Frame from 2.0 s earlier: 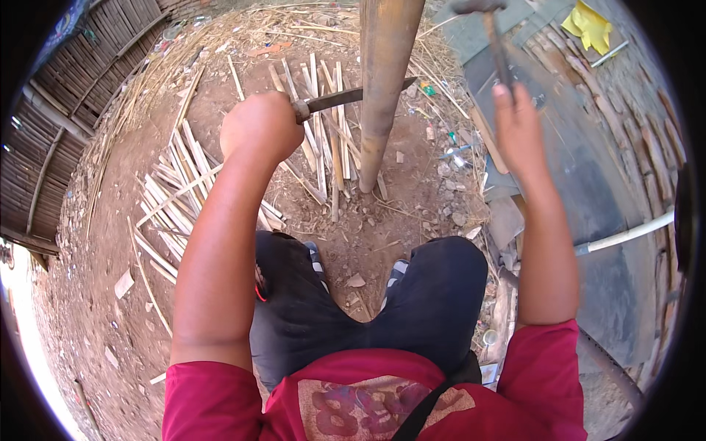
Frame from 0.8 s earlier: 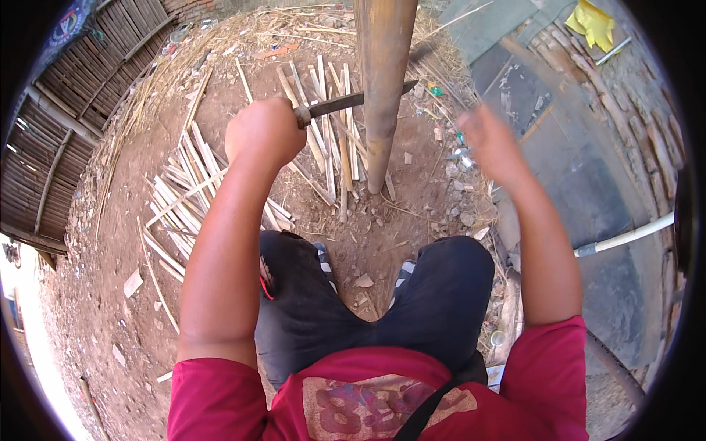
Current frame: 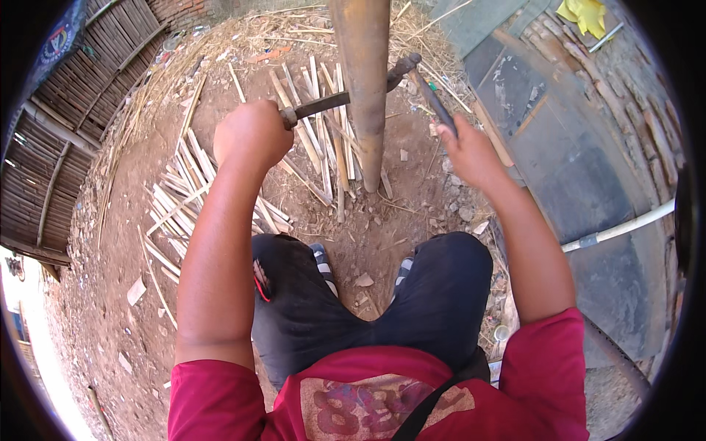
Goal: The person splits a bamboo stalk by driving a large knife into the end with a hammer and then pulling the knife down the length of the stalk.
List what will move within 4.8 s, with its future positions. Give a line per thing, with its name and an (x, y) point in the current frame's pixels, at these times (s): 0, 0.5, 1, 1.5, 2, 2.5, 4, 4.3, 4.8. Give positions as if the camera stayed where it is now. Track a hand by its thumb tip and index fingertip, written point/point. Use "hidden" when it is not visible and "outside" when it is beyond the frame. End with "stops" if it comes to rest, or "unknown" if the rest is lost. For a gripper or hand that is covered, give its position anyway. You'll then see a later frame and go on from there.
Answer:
large knife with wooden handle: (331, 101) (379, 92) (380, 91) (359, 90) (368, 97) (374, 92) (360, 94) stops
hammer with dark handle: (428, 95) (477, 101) (463, 60) (460, 43) (398, 115) (443, 72) (427, 68) (410, 99) (447, 55)
thick bamboo stalk: (366, 85) (428, 85) (423, 86) (399, 83) (419, 88) (412, 88) (398, 90) stops
left hand: (288, 131)/(273, 127) (348, 124)/(322, 109) (341, 118)/(316, 107) (313, 119)/(298, 112) (336, 118)/(317, 111) (331, 120)/(312, 110) (326, 126)/(302, 123) (323, 124)/(300, 122) (326, 127)/(306, 127)
right hand: (447, 114)/(459, 126) (489, 149)/(474, 156) (476, 111)/(475, 126) (459, 96)/(462, 112) (420, 145)/(432, 149) (459, 117)/(467, 130) (437, 116)/(453, 124) (430, 137)/(447, 143) (446, 101)/(458, 107)

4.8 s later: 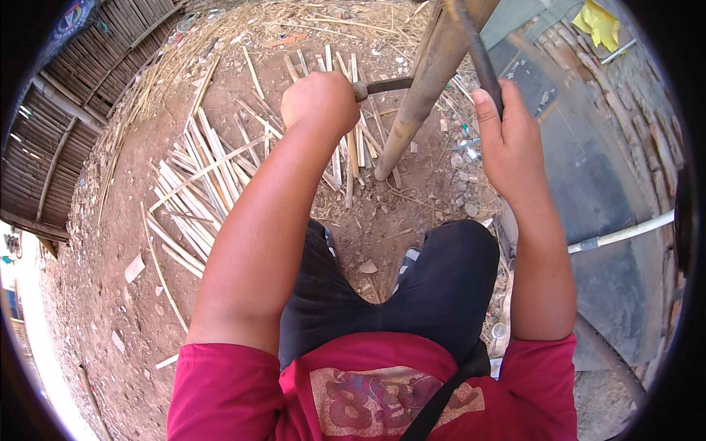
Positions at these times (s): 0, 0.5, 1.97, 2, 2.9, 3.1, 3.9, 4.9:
large knife with wooden handle: (392, 84) (389, 85) (377, 77) (377, 77) (372, 81) (371, 80) (373, 81) (364, 83)
hammer with dark handle: (478, 50) (430, 103) (521, 50) (514, 51) (481, 73) (510, 52) (483, 58) (504, 45)
thick bamboo stalk: (429, 79) (428, 78) (412, 69) (412, 69) (410, 73) (408, 76) (411, 78) (402, 77)
left hand: (353, 107)/(332, 106) (355, 106)/(333, 105) (336, 100)/(316, 95) (335, 100)/(316, 94) (331, 105)/(312, 100) (329, 105)/(312, 100) (329, 104)/(315, 101) (317, 106)/(304, 103)
right hand: (475, 91)/(483, 99) (435, 142)/(452, 139) (516, 84)/(507, 100) (515, 84)/(506, 99) (493, 100)/(494, 119) (505, 88)/(500, 108) (497, 86)/(501, 106) (513, 71)/(509, 97)

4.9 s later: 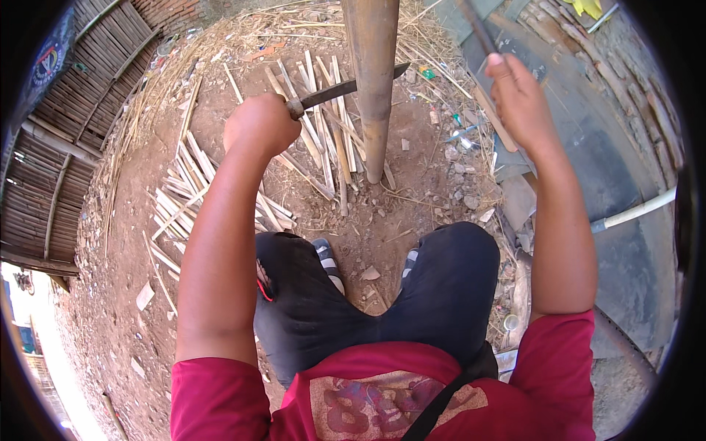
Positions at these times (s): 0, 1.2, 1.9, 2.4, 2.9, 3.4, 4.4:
hammer with dark handle: (478, 28) (496, 15) (480, 24) (461, 49) (441, 84) (448, 75) (431, 87)
right hand: (491, 55)/(491, 84) (491, 52)/(493, 74) (486, 55)/(488, 79) (462, 85)/(472, 101) (458, 108)/(471, 122) (464, 104)/(470, 121) (444, 117)/(458, 127)

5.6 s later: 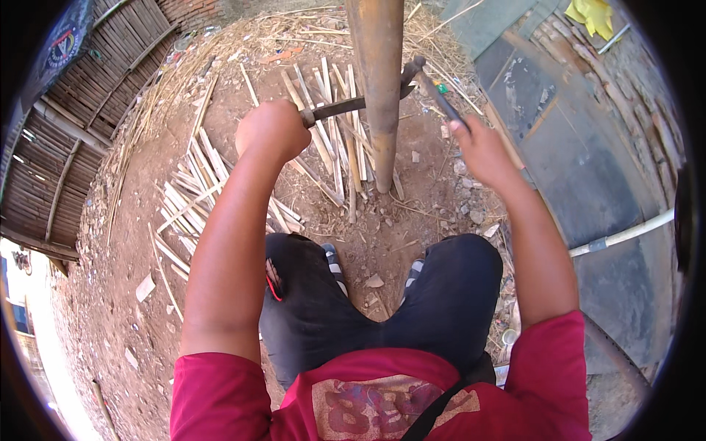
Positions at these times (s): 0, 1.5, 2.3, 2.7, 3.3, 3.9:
hammer with dark handle: (437, 96) (438, 101) (439, 104) (439, 101) (494, 57) (467, 77)
thick bamboo stalk: (381, 86) (383, 86) (376, 88) (372, 86) (379, 95) (373, 101)
right hand: (452, 120)/(464, 137) (457, 114)/(470, 124) (449, 130)/(460, 141) (454, 126)/(463, 141) (485, 89)/(488, 107) (470, 108)/(477, 123)

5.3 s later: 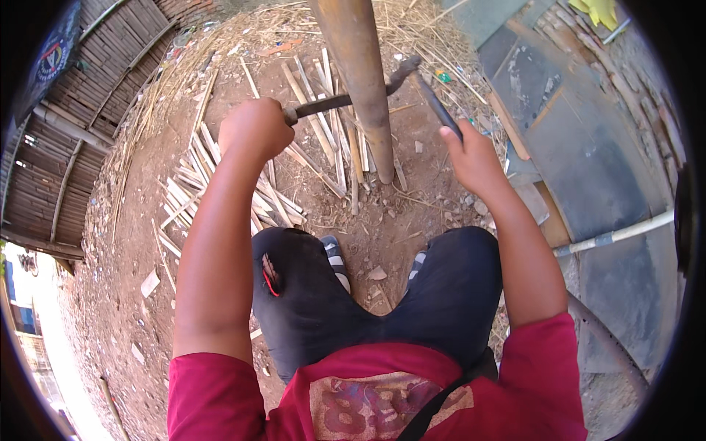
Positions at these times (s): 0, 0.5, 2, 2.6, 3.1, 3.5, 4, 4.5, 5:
large knife with wooden handle: (332, 103) (371, 95) (420, 142) (374, 96) (353, 108) (359, 104) (356, 110) (363, 113) (366, 112)
hammer with dark handle: (434, 99) (484, 128) (501, 98) (541, 116) (478, 90) (501, 88) (458, 119) (498, 92) (471, 109)
thick bamboo stalk: (365, 84) (420, 71) (489, 124) (412, 77) (386, 77) (394, 76) (391, 75) (398, 84) (401, 80)
left hand: (285, 126)/(278, 123) (332, 125)/(312, 113) (393, 165)/(380, 158) (329, 134)/(317, 124) (312, 139)/(292, 131) (315, 134)/(299, 126) (318, 138)/(298, 129) (320, 141)/(310, 134) (320, 138)/(313, 131)
right hand: (447, 127)/(458, 138) (484, 176)/(471, 180) (510, 158)/(499, 159) (540, 165)/(526, 167) (482, 131)/(478, 136) (498, 130)/(491, 134) (470, 147)/(473, 155) (492, 137)/(491, 143) (480, 141)/(481, 148)

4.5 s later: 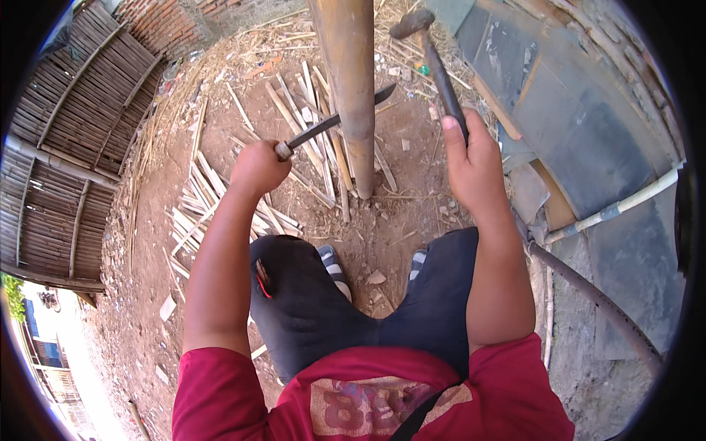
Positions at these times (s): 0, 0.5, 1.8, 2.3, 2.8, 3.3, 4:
hammer with dark handle: (440, 75) (421, 100) (420, 105) (437, 62) (407, 122) (399, 104) (409, 87)
thick bamboo stalk: (353, 90) (354, 86) (351, 99) (341, 98) (345, 80) (346, 103) (342, 101)
left hand: (287, 161)/(279, 155) (285, 158)/(280, 152) (278, 160)/(274, 157) (271, 166)/(267, 162) (277, 160)/(274, 156) (273, 164)/(269, 160) (269, 165)/(266, 163)
right hand: (441, 124)/(447, 131) (435, 131)/(442, 138) (432, 127)/(441, 137) (434, 106)/(437, 126) (418, 150)/(432, 162) (419, 128)/(431, 143) (423, 124)/(433, 137)

